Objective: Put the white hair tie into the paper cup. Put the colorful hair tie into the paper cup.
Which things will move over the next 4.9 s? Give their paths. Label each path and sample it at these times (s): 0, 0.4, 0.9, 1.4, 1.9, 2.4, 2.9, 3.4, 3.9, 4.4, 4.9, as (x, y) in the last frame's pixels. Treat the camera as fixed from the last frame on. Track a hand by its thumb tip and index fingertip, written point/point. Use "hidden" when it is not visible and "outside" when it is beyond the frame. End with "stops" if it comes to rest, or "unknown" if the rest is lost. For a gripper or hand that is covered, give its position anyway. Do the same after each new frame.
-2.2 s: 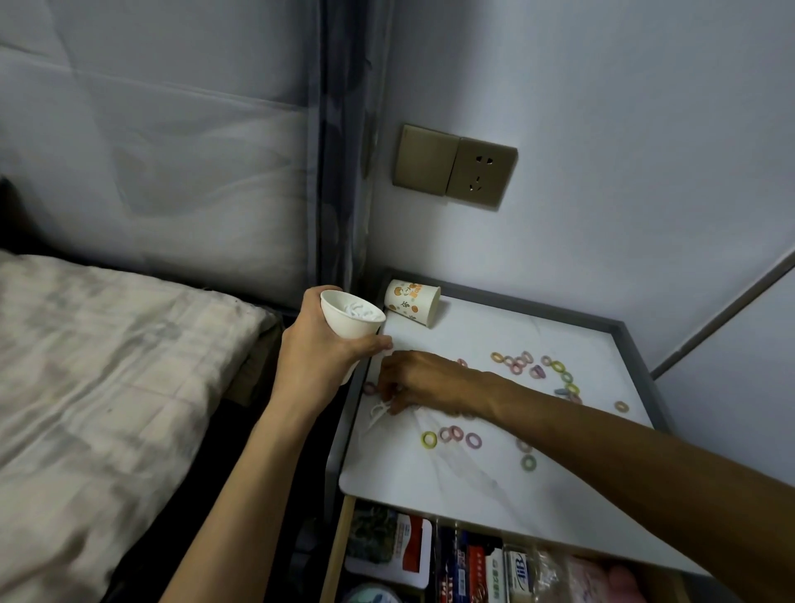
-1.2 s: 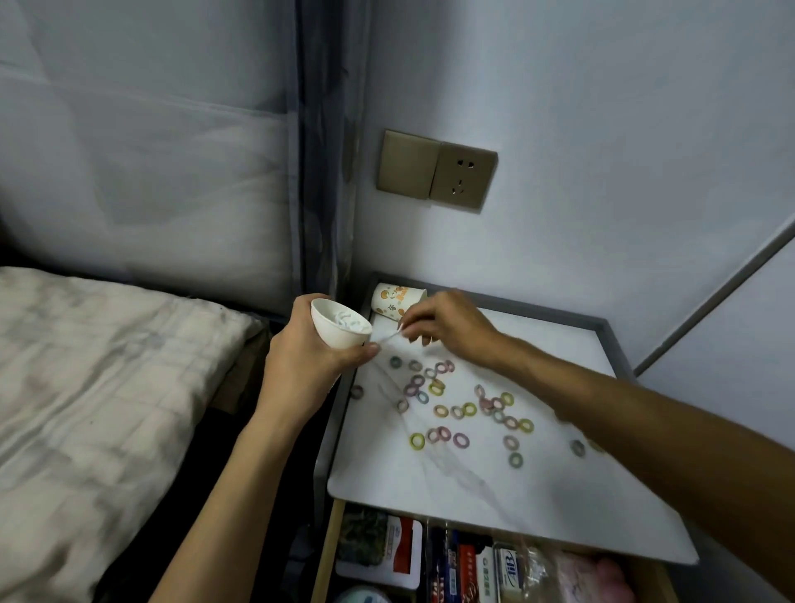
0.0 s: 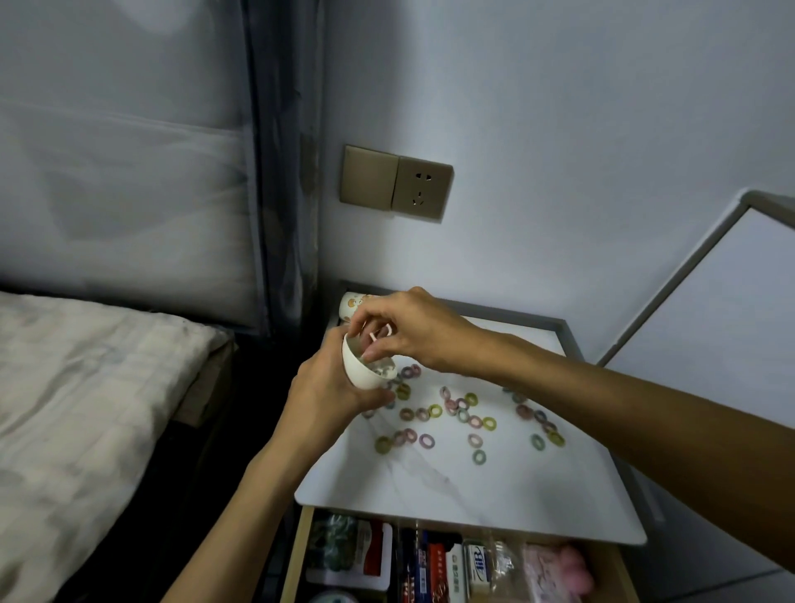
paper cup of white hair ties: (365, 367) (382, 373) (495, 443) outside outside outside outside hidden hidden hidden hidden
orange-patterned paper cup: (353, 306) (353, 306) (353, 306) (353, 306) (353, 306) (353, 306) (353, 306) (363, 312) (376, 343) (425, 390) (424, 388)
white hair tie: (379, 336) (389, 368) hidden hidden hidden hidden hidden hidden hidden hidden hidden
bunch of yellow and green hair ties: (510, 374) (510, 374) (510, 374) (510, 374) (510, 374) (510, 374) (510, 374) (510, 374) (510, 374) (510, 374) (487, 376)
left hand: (393, 399)/(366, 333) (413, 402)/(382, 344) (510, 481)/(471, 396) outside/(557, 560) outside outside (492, 521)/(490, 517) (358, 375)/(363, 379) (387, 384)/(356, 326) (452, 418)/(419, 357) (449, 411)/(418, 351)
right hand: (363, 357)/(350, 334) (384, 366)/(377, 356) (495, 389)/(490, 383) (563, 552)/(554, 556) outside outside (532, 524)/(518, 516) (381, 323)/(366, 308) (398, 350)/(394, 343) (517, 369)/(527, 353) (483, 381)/(480, 366)

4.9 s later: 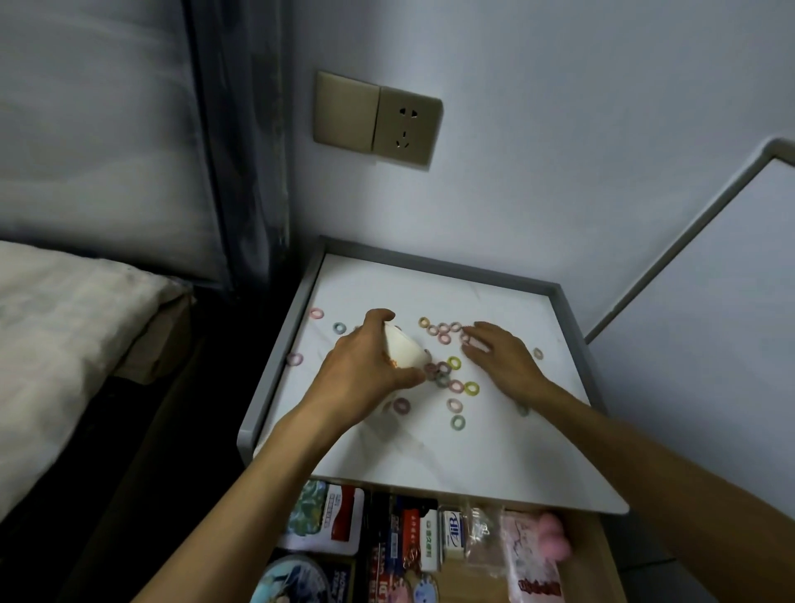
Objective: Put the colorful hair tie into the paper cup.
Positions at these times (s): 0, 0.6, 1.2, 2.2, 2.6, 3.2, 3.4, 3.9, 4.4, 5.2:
orange-patterned paper cup: (402, 349) (415, 361) (417, 366) (421, 365) (421, 367) (430, 373) (429, 373) (431, 371) (428, 372) (373, 330)
bunch of yellow and green hair ties: (472, 339) (481, 347) (466, 357) hidden hidden hidden hidden hidden hidden hidden
orange hair tie: (538, 354) (538, 354) (538, 354) (512, 361) (501, 363) hidden hidden hidden hidden hidden
bunch of pink, green and yellow hair ties: (525, 395) (525, 395) (525, 395) (525, 395) (525, 395) (525, 395) (525, 395) (507, 386) (435, 353) hidden
left hand: (425, 372)/(394, 308) (437, 386)/(410, 323) (439, 391)/(412, 325) (440, 396)/(414, 318) (441, 397)/(417, 321) (449, 412)/(430, 322) (447, 410)/(427, 320) (450, 408)/(428, 320) (450, 408)/(427, 318) (392, 354)/(361, 279)
right hand: (467, 345)/(465, 329) (482, 351)/(471, 343) (471, 362)/(462, 360) (499, 378)/(505, 355) (502, 368)/(492, 372) (457, 361)/(439, 335) (506, 371)/(508, 357) (498, 396)/(496, 392) (437, 369)/(420, 347) (433, 336)/(435, 320)

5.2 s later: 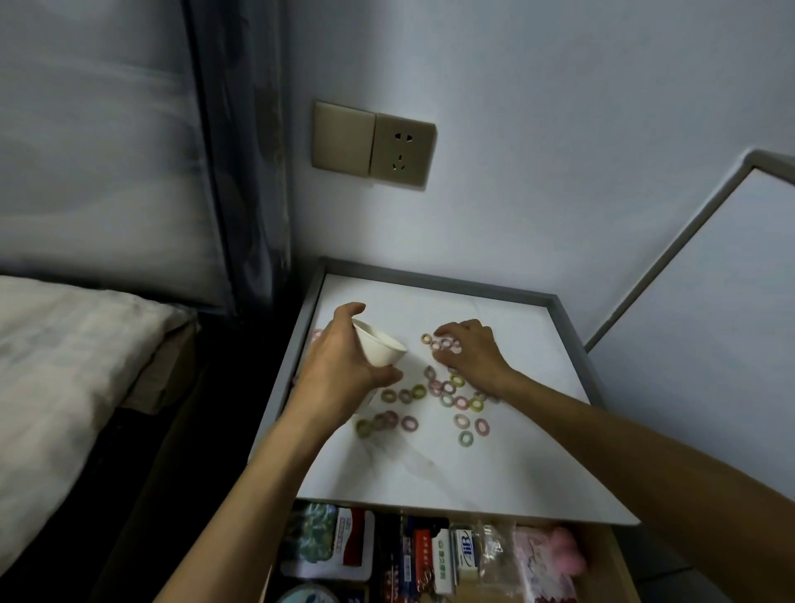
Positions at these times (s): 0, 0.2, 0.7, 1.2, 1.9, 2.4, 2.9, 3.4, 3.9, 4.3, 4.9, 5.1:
orange-patterned paper cup: (378, 349) (387, 354) (400, 363) (398, 358) (394, 355) (389, 352) (380, 356) (387, 364) (331, 343) (327, 348) (376, 358) (381, 357)
bunch of pink hair ties: (447, 343) (453, 349) (439, 319) hidden hidden hidden hidden hidden hidden hidden hidden hidden
bunch of orange and pink hair ties: hidden (431, 345) (431, 345) (431, 345) (431, 345) (433, 352) (435, 362) (389, 344) hidden hidden hidden hidden
bunch of purple, pink and yellow hair ties: hidden hidden hidden hidden hidden hidden hidden hidden (393, 351) (387, 360) (376, 346) hidden
left hand: (399, 374)/(364, 300) (407, 380)/(373, 306) (425, 394)/(393, 316) (417, 392)/(385, 309) (410, 383)/(381, 307) (407, 377)/(374, 304) (402, 383)/(367, 308) (406, 398)/(378, 311) (354, 371)/(309, 297) (350, 375)/(308, 300) (397, 396)/(365, 306) (401, 397)/(368, 307)
right hand: (437, 352)/(437, 336) (447, 359)/(444, 354) (433, 328)/(430, 324) (488, 336)/(476, 332) (456, 330)/(460, 314) (415, 368)/(412, 342) (442, 359)/(430, 362) (385, 355)/(367, 347) (376, 374)/(381, 345) (388, 364)/(387, 361) (388, 347)/(369, 332) (449, 343)/(439, 336)

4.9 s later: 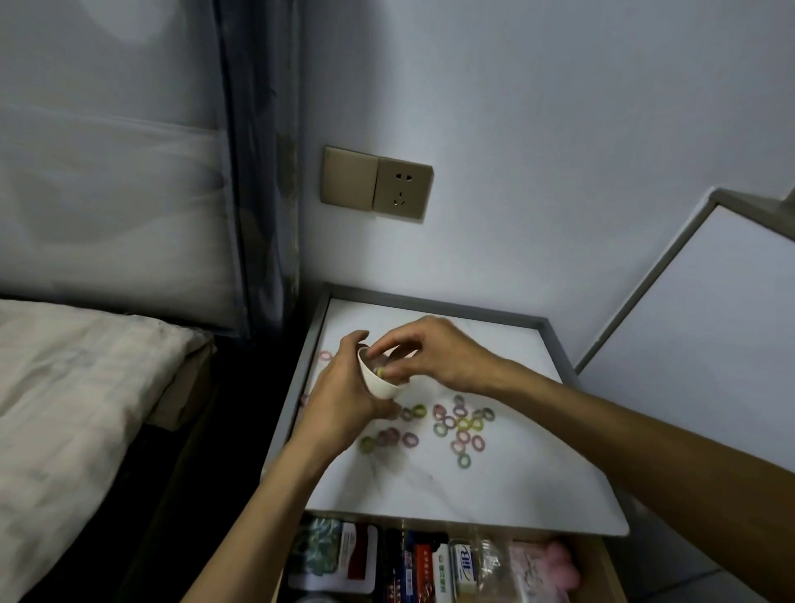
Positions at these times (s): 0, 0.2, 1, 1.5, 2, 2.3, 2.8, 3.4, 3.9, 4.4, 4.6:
orange-patterned paper cup: (380, 378) (385, 377) (394, 383) (401, 387) (381, 378) (380, 379) (394, 386) (393, 389) (396, 392) (396, 386) (384, 384)
bunch of yellow and pastel hair ties: (475, 419) (475, 419) (463, 420) (404, 372) hidden hidden hidden hidden hidden hidden hidden
bunch of pink and purple hair ties: (442, 414) (442, 414) (442, 414) (442, 414) (438, 404) (440, 400) (424, 350) hidden hidden hidden hidden
bunch of pink, yellow and green hair ties: hidden hidden (466, 448) (466, 448) (466, 448) (466, 448) (466, 448) (468, 444) (470, 411) (395, 385) hidden
left hand: (400, 413)/(370, 330) (403, 414)/(373, 331) (412, 417)/(381, 336) (420, 421)/(394, 341) (401, 414)/(368, 335) (396, 413)/(365, 335) (413, 422)/(385, 339) (409, 425)/(384, 340) (411, 426)/(387, 342) (412, 426)/(386, 338) (401, 421)/(372, 336)
right hand: (391, 368)/(374, 354) (446, 364)/(437, 358) (476, 411)/(458, 414) (403, 368)/(394, 365) (431, 410)/(429, 378) (434, 414)/(428, 407) (406, 371)/(404, 360) (459, 469)/(458, 430) (452, 422)/(457, 421) (416, 362)/(404, 352) (433, 400)/(428, 384)

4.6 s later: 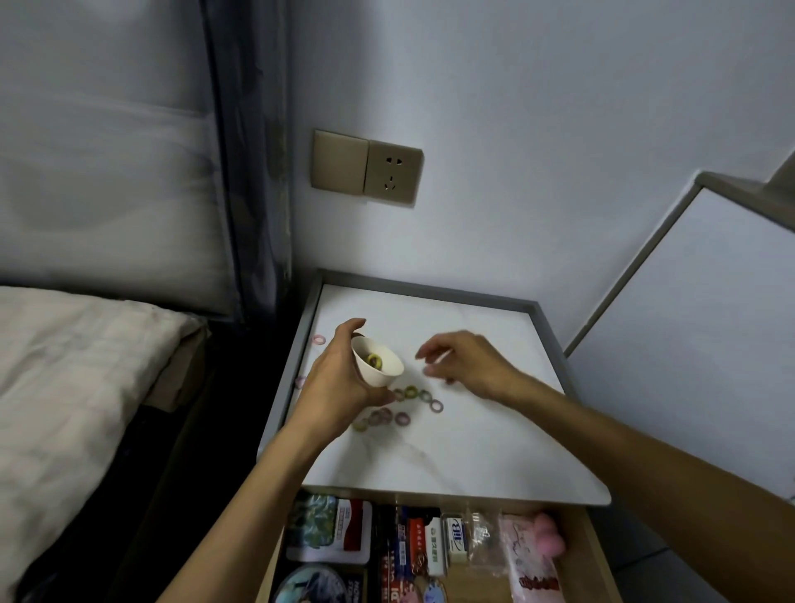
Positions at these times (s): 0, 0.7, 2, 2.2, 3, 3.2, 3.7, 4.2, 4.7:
orange-patterned paper cup: (375, 363) (354, 360) (326, 357) (329, 358) (324, 357) (306, 350) (308, 352) (312, 349) (251, 334)
bunch of pink hair ties: (385, 415) (385, 415) (385, 400) (387, 394) hidden hidden hidden hidden hidden
yellow and pink hair tie pair: (360, 421) (360, 421) (360, 421) (360, 421) (360, 421) (367, 413) (384, 402) (313, 341) hidden
left hand: (392, 398)/(363, 318) (374, 392)/(338, 316) (352, 388)/(306, 308) (352, 393)/(308, 310) (347, 387)/(301, 309) (334, 378)/(282, 305) (335, 381)/(285, 305) (333, 383)/(293, 302) (285, 357)/(227, 291)
right hand: (424, 380)/(419, 364) (426, 405)/(417, 403) (379, 405)/(377, 399) (383, 391)/(381, 390) (381, 415)/(393, 392) (346, 425)/(364, 393) (388, 399)/(379, 396) (314, 330)/(299, 315) (338, 370)/(334, 352)

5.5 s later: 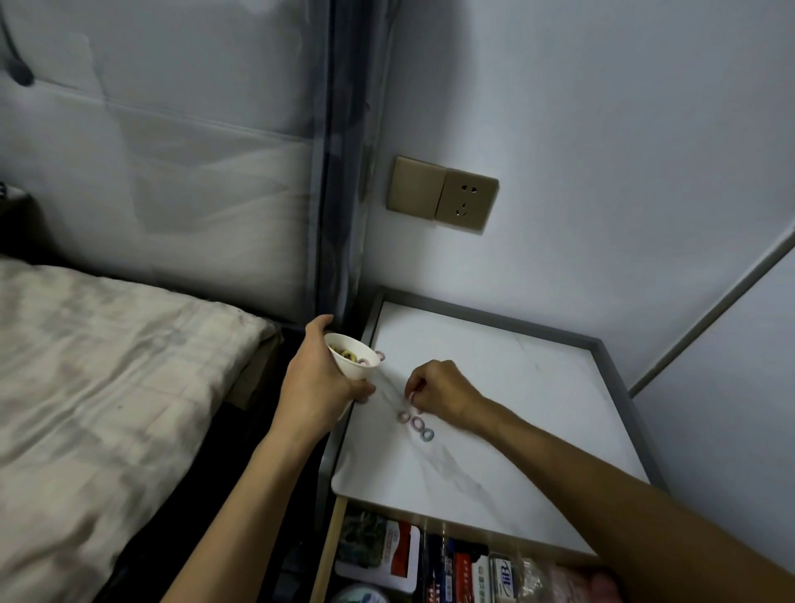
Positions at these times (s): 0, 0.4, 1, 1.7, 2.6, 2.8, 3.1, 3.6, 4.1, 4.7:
orange-patterned paper cup: (353, 358) (368, 365) (314, 342) (321, 344) (361, 365) (368, 364) (365, 359) (362, 361) (369, 365) (413, 388)
bunch of blue and pink hair ties: (411, 399) (371, 356) hidden hidden hidden hidden hidden hidden hidden hidden
small bunch of pink hair ties: (379, 356) (379, 356) (379, 356) (370, 390) (395, 338) (367, 352) hidden hidden hidden hidden
pink and blue hair tie pair: (422, 429) (422, 429) (422, 429) (422, 429) (422, 429) (422, 429) (422, 429) (424, 439) (423, 444) (443, 397)
left hand: (372, 392)/(332, 314) (390, 400)/(354, 316) (345, 363)/(294, 301) (353, 365)/(303, 302) (382, 398)/(346, 321) (390, 401)/(356, 318) (385, 397)/(351, 316) (383, 396)/(348, 318) (391, 401)/(356, 321) (436, 428)/(409, 333)
right hand: (422, 394)/(408, 398) (374, 364)/(359, 349) (368, 367)/(384, 360) (375, 398)/(373, 395) (391, 346)/(392, 334) (374, 362)/(359, 343) (413, 351)/(402, 347) (417, 437)/(420, 432) (418, 439)/(417, 437) (411, 381)/(405, 380)

